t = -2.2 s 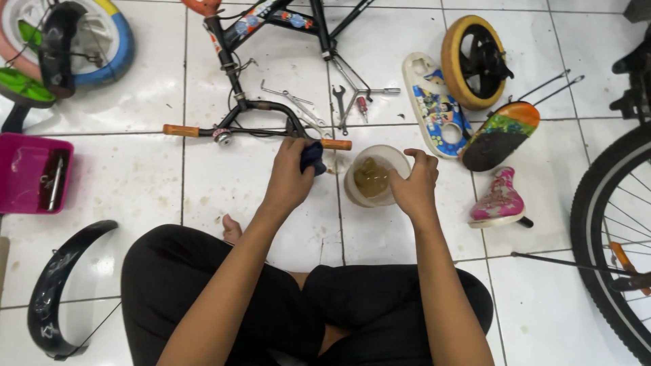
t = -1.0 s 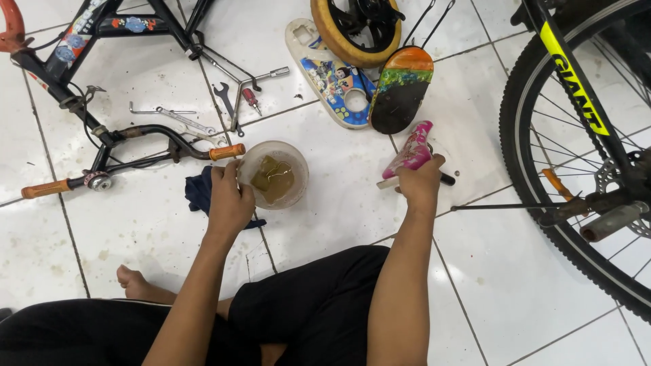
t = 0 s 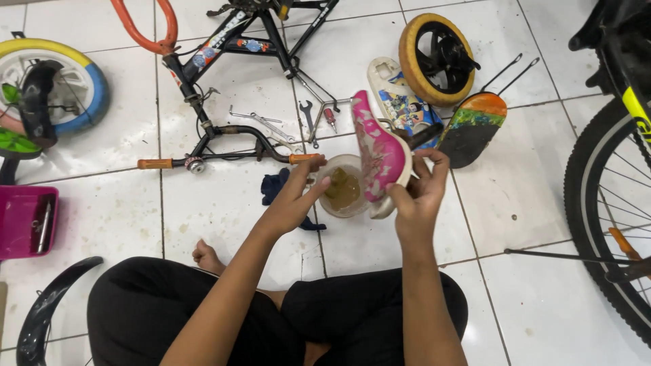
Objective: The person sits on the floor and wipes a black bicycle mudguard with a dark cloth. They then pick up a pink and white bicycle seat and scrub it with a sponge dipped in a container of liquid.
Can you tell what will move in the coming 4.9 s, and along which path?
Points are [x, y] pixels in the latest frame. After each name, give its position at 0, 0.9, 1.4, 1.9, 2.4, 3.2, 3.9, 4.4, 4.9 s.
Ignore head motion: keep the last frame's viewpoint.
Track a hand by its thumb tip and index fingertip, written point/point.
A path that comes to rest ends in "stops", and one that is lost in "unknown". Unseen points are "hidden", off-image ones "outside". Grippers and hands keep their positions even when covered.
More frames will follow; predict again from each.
pink and white bicycle seat: [380, 155] [310, 171] [358, 191] [369, 191] [373, 199] [375, 198] stops
yellow-brown sponge: [342, 188] [342, 188] [342, 188] [424, 214] [423, 214] [441, 213] [440, 213] [453, 209] [442, 211]
left hand: [330, 178]/[323, 159] [327, 173]/[300, 159] [375, 177]/[351, 170] [383, 184]/[356, 180] [385, 192]/[360, 188] [388, 191]/[362, 188] [390, 187]/[364, 186] [390, 186]/[365, 186] [388, 180]/[363, 182]
right hand: [388, 187]/[422, 152] [343, 215]/[348, 205] [347, 236]/[359, 198] [423, 207]/[417, 202] [410, 223]/[417, 211] [434, 214]/[428, 206] [427, 209]/[430, 203] [439, 202]/[438, 198] [430, 208]/[426, 203]

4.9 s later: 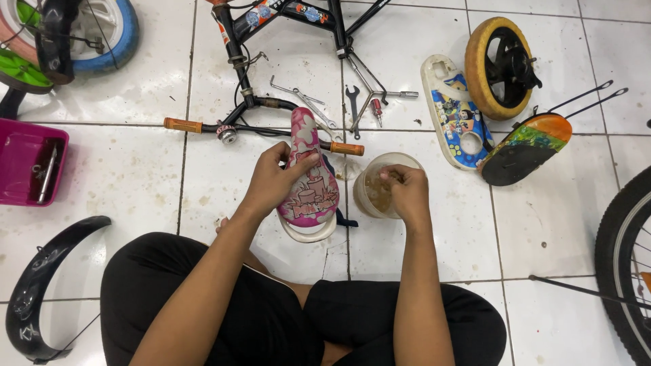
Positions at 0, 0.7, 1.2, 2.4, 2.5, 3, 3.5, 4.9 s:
pink and white bicycle seat: [307, 178] [302, 169] [301, 167] [299, 165] [299, 164] [296, 163] [302, 167] [295, 168]
yellow-brown sponge: [392, 178] [387, 178] [386, 183] [386, 173] [386, 175] [381, 181] [386, 180] [342, 187]
left hand: [324, 160]/[303, 168] [305, 143]/[291, 160] [300, 141]/[288, 159] [301, 140]/[285, 155] [301, 140]/[284, 154] [294, 136]/[279, 153] [301, 141]/[294, 138] [278, 138]/[278, 144]
right hand: [384, 177]/[380, 173] [382, 183]/[387, 168] [379, 179]/[376, 175] [384, 177]/[393, 162] [382, 177]/[385, 172] [380, 180]/[379, 176] [383, 180]/[387, 178] [342, 186]/[341, 178]

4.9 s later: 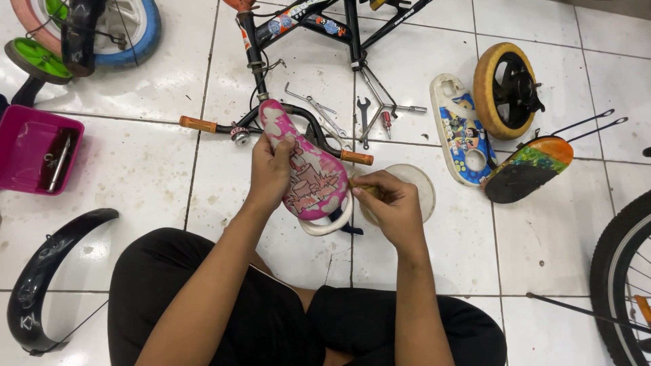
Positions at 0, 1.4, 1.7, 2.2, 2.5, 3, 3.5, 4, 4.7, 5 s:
pink and white bicycle seat: [307, 170] [300, 165] [307, 171] [300, 168] [297, 167] [291, 161] [290, 161] [291, 162] [297, 166] [289, 160]
yellow-brown sponge: [370, 190] [367, 200] [368, 193] [364, 193] [366, 192] [359, 198] [355, 198] [362, 192] [364, 186] [357, 195]
left hand: [293, 139]/[293, 145] [283, 132]/[282, 138] [293, 139]/[292, 145] [285, 137]/[282, 143] [281, 136]/[278, 142] [268, 135]/[264, 138] [269, 134]/[265, 137] [267, 137]/[265, 135] [273, 139]/[272, 140] [264, 133]/[262, 134]
right hand: [352, 191]/[353, 182] [347, 200]/[345, 193] [353, 190]/[349, 184] [348, 191]/[345, 185] [353, 189]/[349, 182] [341, 196]/[338, 191] [338, 192]/[336, 187] [345, 185]/[343, 179] [351, 180]/[347, 172] [343, 190]/[341, 183]

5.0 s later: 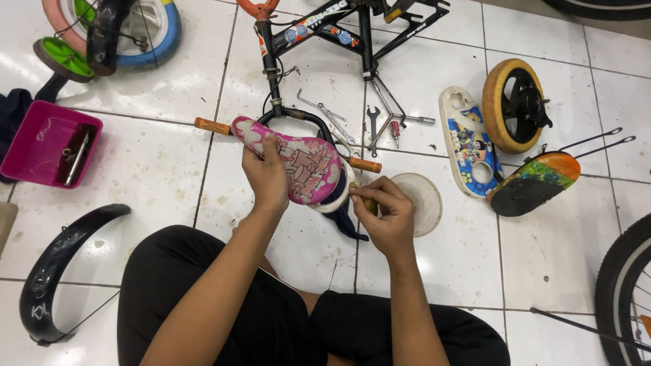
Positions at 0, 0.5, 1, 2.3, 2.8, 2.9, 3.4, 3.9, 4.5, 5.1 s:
right hand: [352, 197]/[351, 189] [348, 196]/[348, 190] [357, 192]/[356, 184] [350, 198]/[349, 192] [357, 190]/[350, 180] [361, 183]/[358, 170] [358, 186]/[357, 174] [358, 188]/[356, 182] [352, 192]/[349, 186] [361, 192]/[362, 182]

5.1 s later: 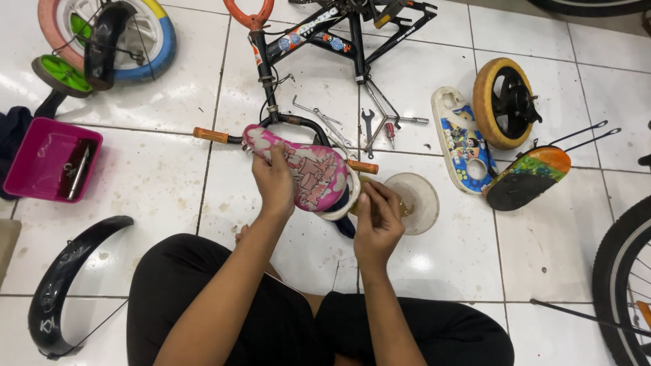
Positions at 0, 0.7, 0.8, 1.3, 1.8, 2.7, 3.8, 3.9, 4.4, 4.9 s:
yellow-brown sponge: [366, 204] [351, 214] [351, 211] [350, 209] [347, 212] [368, 203] [360, 201] [353, 207] [352, 207] [369, 189]
right hand: [361, 194]/[361, 184] [346, 209]/[348, 199] [350, 205]/[350, 194] [347, 204]/[348, 193] [339, 205]/[339, 197] [364, 197]/[362, 190] [359, 195]/[357, 188] [352, 199]/[351, 194] [350, 197]/[347, 192] [359, 184]/[366, 179]

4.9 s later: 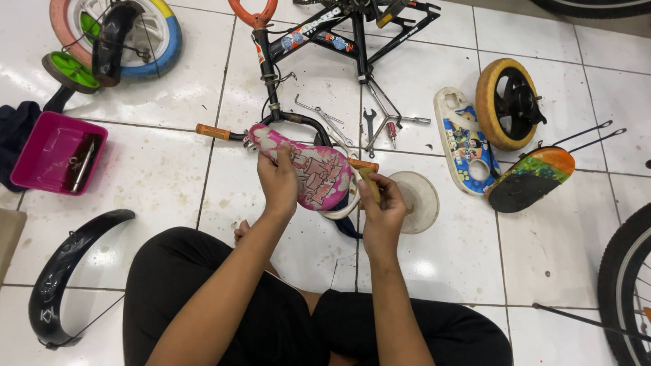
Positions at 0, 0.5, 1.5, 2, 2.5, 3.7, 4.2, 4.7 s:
pink and white bicycle seat: [310, 172] [322, 182] [316, 199] [318, 199] [318, 192] stops
yellow-brown sponge: [370, 187] [383, 197] [368, 198] [380, 175] [368, 181] [369, 182] [368, 189] [369, 188]
left hand: [288, 146]/[287, 146] [309, 153]/[284, 159] [343, 211]/[332, 181] [349, 200]/[325, 183] [348, 189]/[322, 171] [348, 179]/[323, 170] [347, 181]/[321, 171] [346, 175]/[321, 169]
right hand: [360, 182]/[367, 177] [367, 186]/[376, 180] [345, 193]/[358, 183] [388, 182]/[385, 164] [369, 183]/[369, 171] [368, 183]/[372, 178] stops

